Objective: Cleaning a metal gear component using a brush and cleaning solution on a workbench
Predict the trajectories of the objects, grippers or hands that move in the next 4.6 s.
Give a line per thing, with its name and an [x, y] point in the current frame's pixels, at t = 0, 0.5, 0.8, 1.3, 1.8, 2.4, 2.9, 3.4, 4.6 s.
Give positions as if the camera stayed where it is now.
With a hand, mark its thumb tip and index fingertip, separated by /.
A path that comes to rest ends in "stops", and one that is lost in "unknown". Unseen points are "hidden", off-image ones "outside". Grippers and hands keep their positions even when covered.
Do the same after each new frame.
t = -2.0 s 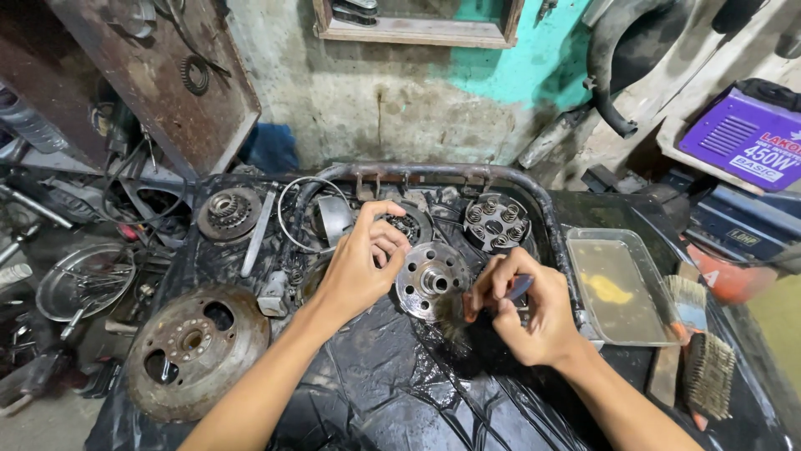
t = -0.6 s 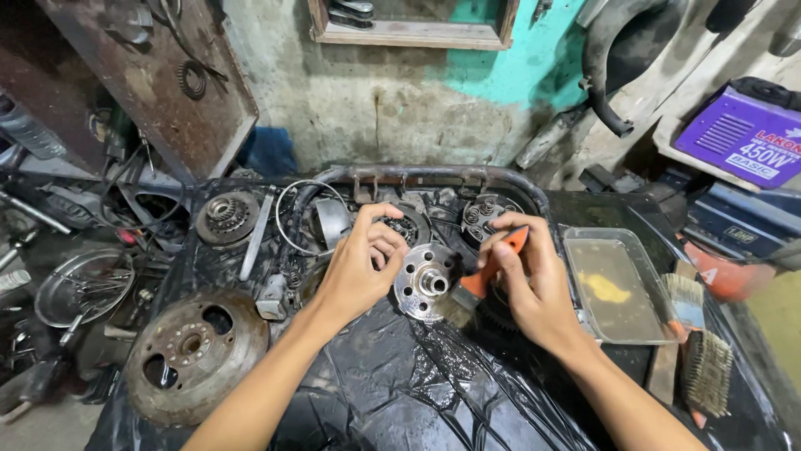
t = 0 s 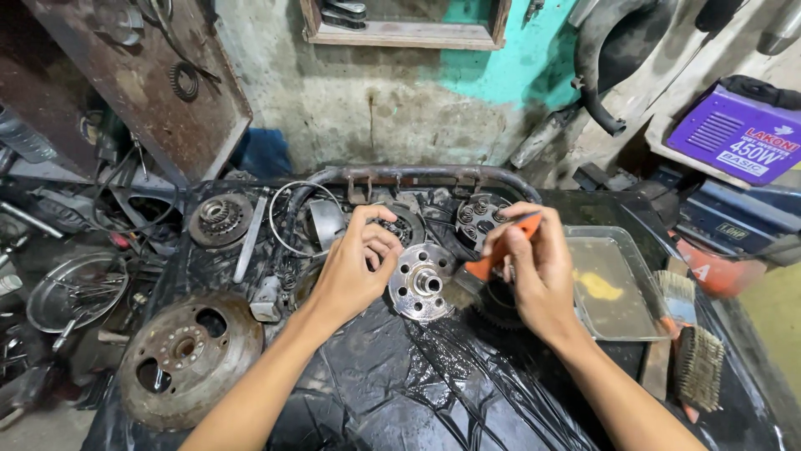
orange-handled paintbrush: [489, 261] [492, 245] [495, 244] [500, 256] [498, 261] [486, 267] [492, 251] [486, 273] [489, 270]
right hand: [514, 228]/[508, 214] [533, 219]/[533, 211] [532, 217]/[531, 208] [530, 221]/[529, 214] [528, 223]/[524, 218] [503, 226]/[506, 219] [523, 226]/[526, 218] [501, 228]/[499, 222] [507, 224]/[509, 215]

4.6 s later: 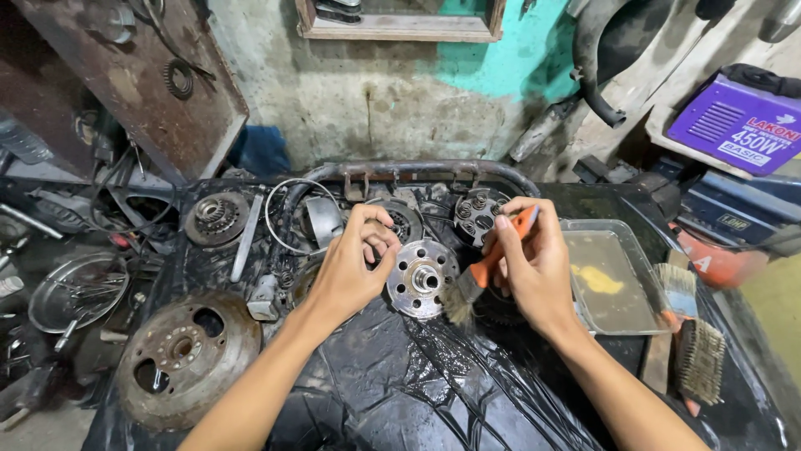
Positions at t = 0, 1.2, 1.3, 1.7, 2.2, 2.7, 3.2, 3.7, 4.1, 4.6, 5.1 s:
orange-handled paintbrush: [487, 266] [488, 254] [492, 240] [473, 248] [478, 252] [481, 264] [474, 278] [485, 266] [491, 266] [473, 290] [475, 290]
right hand: [505, 219]/[507, 210] [517, 221]/[502, 207] [534, 219]/[518, 205] [508, 249]/[489, 231] [498, 255]/[490, 252] [499, 259]/[492, 252] [481, 263]/[477, 262] [504, 240]/[501, 242] [510, 235]/[507, 236] [480, 279]/[481, 283] [476, 284]/[477, 285]

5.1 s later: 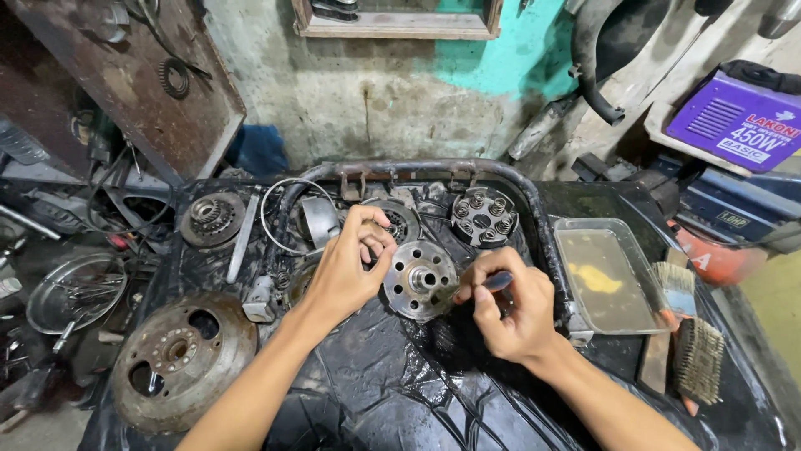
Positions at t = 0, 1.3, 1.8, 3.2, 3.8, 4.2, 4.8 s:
orange-handled paintbrush: [471, 291] [465, 275] [471, 264] [482, 261] [478, 267] [463, 272] [457, 279]
silver perforated gear disc with hub: [421, 281] [404, 278] stops
right hand: [472, 284]/[473, 286] [480, 252]/[476, 251] [493, 240]/[489, 238] [512, 237]/[507, 236] [511, 266]/[503, 263] [485, 302]/[478, 297] [473, 312]/[469, 306]

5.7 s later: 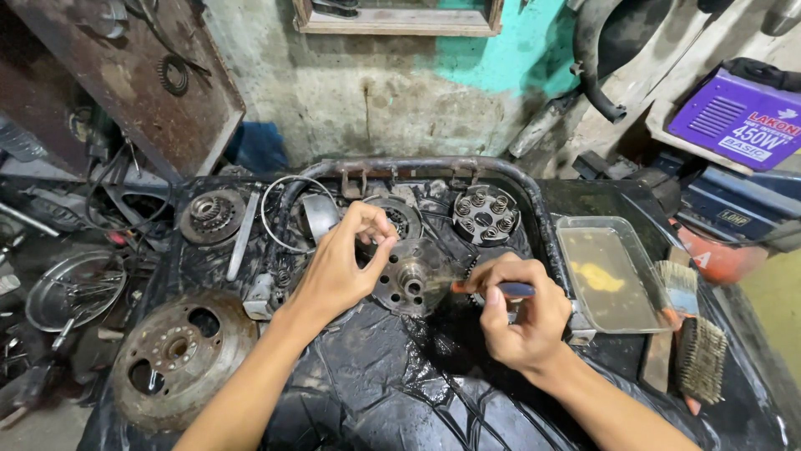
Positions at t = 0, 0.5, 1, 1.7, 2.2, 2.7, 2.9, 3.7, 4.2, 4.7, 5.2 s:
orange-handled paintbrush: [473, 287] [451, 310] [408, 319] [416, 306] [409, 311] [462, 268] [459, 269] [477, 251] [482, 258] [473, 270] [473, 268]
left hand: [391, 242]/[384, 233] [390, 242]/[383, 230] [387, 243]/[376, 225] [359, 222]/[375, 220] [355, 225]/[374, 221] [358, 225]/[377, 222] [381, 230]/[378, 222] [392, 240]/[385, 226] stops
right hand: [493, 289]/[492, 286] [460, 316]/[458, 314] [424, 365]/[418, 352] [430, 353]/[422, 343] [421, 358]/[415, 343] [484, 285]/[480, 276] [491, 275]/[484, 271] [511, 247]/[494, 231] [514, 243]/[499, 221] [495, 251]/[480, 233] [506, 246]/[493, 216]

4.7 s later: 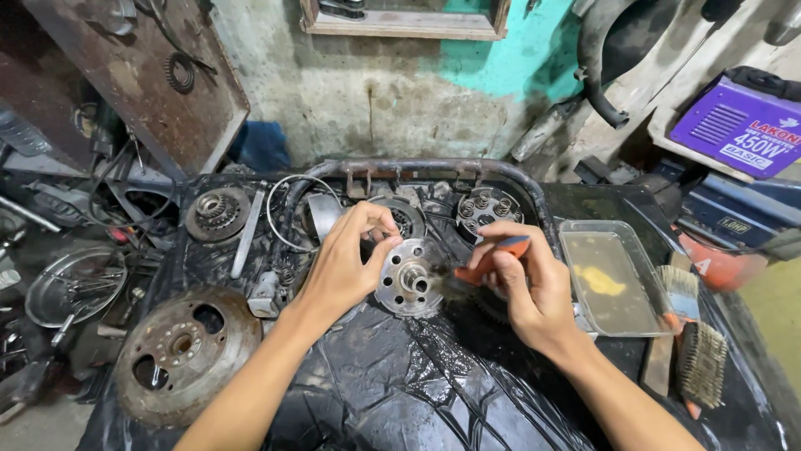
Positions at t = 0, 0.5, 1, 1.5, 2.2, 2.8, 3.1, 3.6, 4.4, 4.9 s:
right hand: [499, 252]/[484, 234] [510, 248]/[497, 218] [503, 298]/[503, 291] [491, 300]/[489, 295] [487, 296]/[485, 291] [495, 293]/[494, 284] [496, 293]/[495, 282] [497, 295]/[495, 284] [490, 304]/[485, 298] [485, 300]/[480, 293]

